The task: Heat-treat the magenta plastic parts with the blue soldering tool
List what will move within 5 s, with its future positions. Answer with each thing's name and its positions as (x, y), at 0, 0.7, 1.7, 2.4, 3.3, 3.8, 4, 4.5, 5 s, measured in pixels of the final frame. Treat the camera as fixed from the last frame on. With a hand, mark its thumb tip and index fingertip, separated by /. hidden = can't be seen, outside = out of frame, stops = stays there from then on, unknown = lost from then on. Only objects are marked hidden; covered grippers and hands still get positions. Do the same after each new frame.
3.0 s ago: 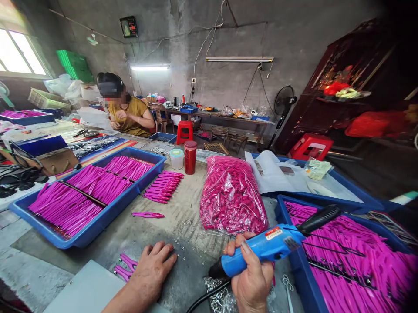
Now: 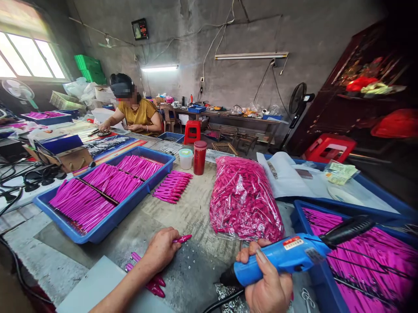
blue corded electric tool: (286, 256) (286, 255) (270, 246) (212, 206) (204, 208) (196, 208) (207, 212) (232, 228) (234, 230)
magenta plastic part: (180, 240) (181, 240) (183, 240) (185, 240) (184, 240) (184, 240) (185, 240) (183, 250) (185, 251)
left hand: (178, 244)/(179, 245) (178, 243)/(179, 248) (179, 244)/(180, 249) (181, 244)/(183, 248) (181, 244)/(184, 247) (180, 242)/(185, 246) (180, 242)/(183, 247) (180, 251)/(180, 257) (181, 251)/(180, 260)
right hand: (258, 249)/(261, 245) (258, 249)/(260, 244) (241, 243)/(246, 236) (190, 212)/(197, 205) (183, 214)/(192, 207) (177, 216)/(186, 208) (185, 218)/(195, 208) (205, 229)/(215, 219) (207, 232)/(216, 223)

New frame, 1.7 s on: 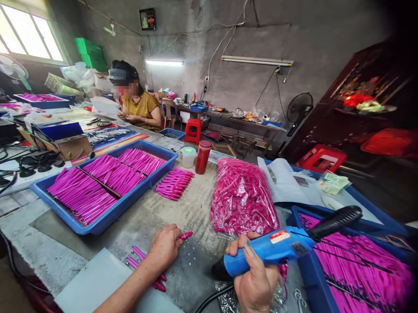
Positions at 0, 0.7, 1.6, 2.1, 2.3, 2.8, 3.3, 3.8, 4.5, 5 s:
blue corded electric tool: (274, 247) (219, 205) (210, 207) (202, 206) (214, 211) (239, 228) (241, 230) (229, 221) (218, 214) (210, 210)
magenta plastic part: (183, 237) (185, 237) (185, 238) (185, 237) (185, 237) (184, 247) stops
left hand: (179, 240)/(180, 246) (181, 240)/(182, 245) (181, 240)/(183, 244) (180, 239)/(184, 243) (179, 239)/(182, 243) (180, 248)/(180, 253) stops
right hand: (247, 243)/(250, 236) (196, 209)/(203, 203) (189, 211)/(197, 205) (182, 212)/(191, 206) (191, 215)/(201, 206) (212, 227)/(222, 218) (214, 230)/(222, 222) (205, 222)/(212, 215) (197, 217)/(205, 210) (189, 214)/(197, 210)

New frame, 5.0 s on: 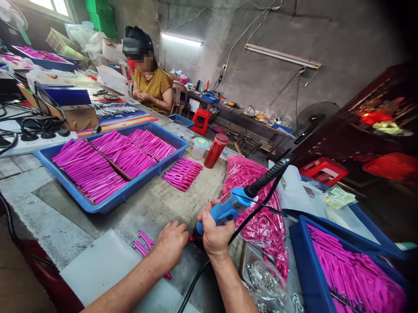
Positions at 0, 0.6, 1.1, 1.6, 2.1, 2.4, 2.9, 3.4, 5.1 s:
blue corded electric tool: (227, 208) (224, 205) (277, 248) (298, 276) (305, 280) (308, 282) (308, 279) (309, 278) hidden
magenta plastic part: (191, 238) (190, 238) (184, 227) (169, 227) (169, 231) (168, 233) (172, 240) (166, 251) (160, 243)
left hand: (185, 238)/(185, 245) (187, 237)/(185, 243) (180, 230)/(184, 232) (166, 230)/(167, 233) (165, 235)/(171, 235) (163, 236)/(167, 238) (167, 241)/(168, 246) (165, 243)/(157, 256) (176, 182)/(177, 181)
right hand: (205, 209)/(212, 205) (202, 208)/(208, 202) (243, 239)/(250, 232) (265, 265)/(269, 255) (273, 268)/(275, 258) (277, 269)/(278, 260) (275, 264)/(275, 256) (276, 265)/(276, 256) unknown

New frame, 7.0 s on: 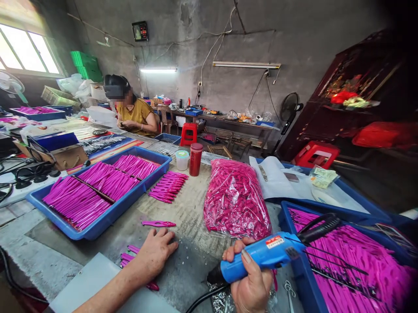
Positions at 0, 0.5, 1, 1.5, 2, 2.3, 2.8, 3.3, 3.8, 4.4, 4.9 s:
magenta plastic part: (159, 223) (159, 223) (159, 223) (159, 223) (165, 224) (167, 228) (172, 240) (173, 238) (174, 240) (174, 243) (175, 243)
left hand: (173, 251)/(174, 252) (173, 243)/(179, 242) (177, 249)/(186, 247) (177, 264)/(186, 261) (161, 228)/(167, 225) (166, 228)/(165, 232) (170, 243)/(170, 246) (173, 238)/(171, 243) (173, 241)/(171, 247) (174, 242)/(170, 250) (175, 243)/(171, 251)

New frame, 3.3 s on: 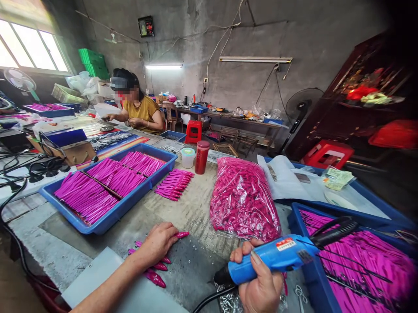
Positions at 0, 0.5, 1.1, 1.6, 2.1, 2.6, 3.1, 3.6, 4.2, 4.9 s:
left hand: (179, 236)/(177, 241) (179, 238)/(177, 244) (180, 240)/(176, 247) stops

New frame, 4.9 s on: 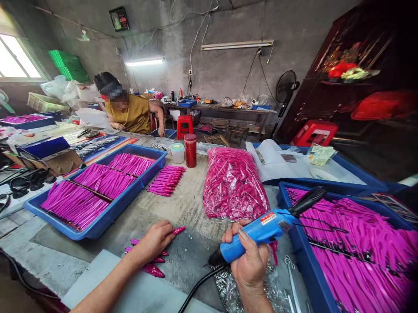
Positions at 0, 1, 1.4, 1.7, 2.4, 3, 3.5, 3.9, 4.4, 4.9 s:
blue corded electric tool: (264, 230) (230, 212) (196, 198) (192, 198) (188, 198) (201, 202) (216, 206) (220, 206) (215, 200) (198, 188)
magenta plastic part: (176, 231) (178, 232) (180, 233) (181, 233) (180, 232) (179, 232) (180, 227) stops
left hand: (176, 232)/(172, 242) (176, 233)/(175, 241) (176, 236)/(177, 241) (177, 234)/(178, 240) (178, 234)/(180, 239) (175, 233)/(176, 239) (176, 229)/(177, 235) stops
right hand: (241, 230)/(243, 224) (205, 218)/(212, 209) (176, 207)/(184, 198) (174, 207)/(182, 198) (168, 209)/(175, 203) (178, 210)/(187, 201) (193, 212)/(202, 204) (197, 212)/(205, 204) (193, 206)/(202, 195) (179, 194)/(188, 188)

